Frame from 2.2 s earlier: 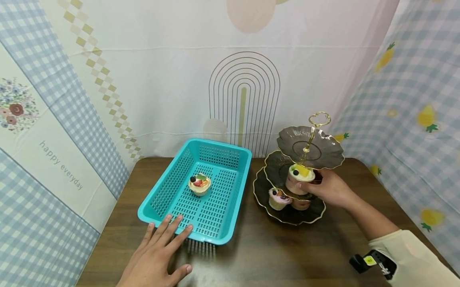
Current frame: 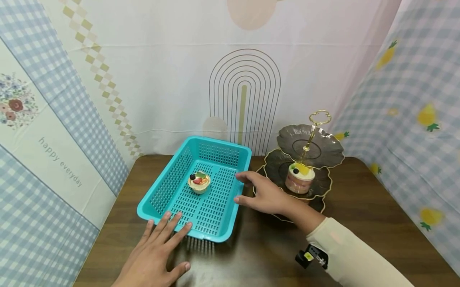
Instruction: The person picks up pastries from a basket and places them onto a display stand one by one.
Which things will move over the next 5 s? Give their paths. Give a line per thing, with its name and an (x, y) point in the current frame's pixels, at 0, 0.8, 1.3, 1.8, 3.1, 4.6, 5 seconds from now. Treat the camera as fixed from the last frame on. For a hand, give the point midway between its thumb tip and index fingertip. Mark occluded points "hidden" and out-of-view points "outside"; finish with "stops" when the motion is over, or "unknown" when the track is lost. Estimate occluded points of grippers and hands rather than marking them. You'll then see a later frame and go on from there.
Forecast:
cream cupcake with mixed fruit and green leaf: (199, 183) (199, 183) (199, 183) (199, 182) (197, 183) (200, 168) (212, 166)
right hand: (237, 186) (216, 178) (210, 176) (209, 178) (203, 183) (204, 171) (214, 170)

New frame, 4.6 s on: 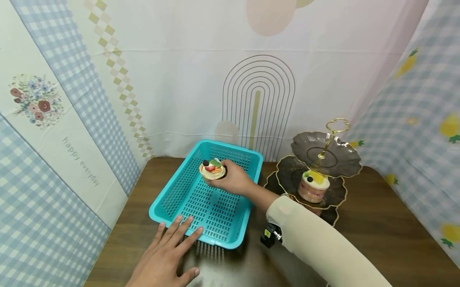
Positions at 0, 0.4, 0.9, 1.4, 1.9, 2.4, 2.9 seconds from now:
cream cupcake with mixed fruit and green leaf: (213, 171) (225, 170) (242, 166) (265, 160) (299, 153) (323, 153) (332, 154)
right hand: (215, 175) (226, 174) (245, 171) (267, 165) (299, 159) (324, 161) (331, 160)

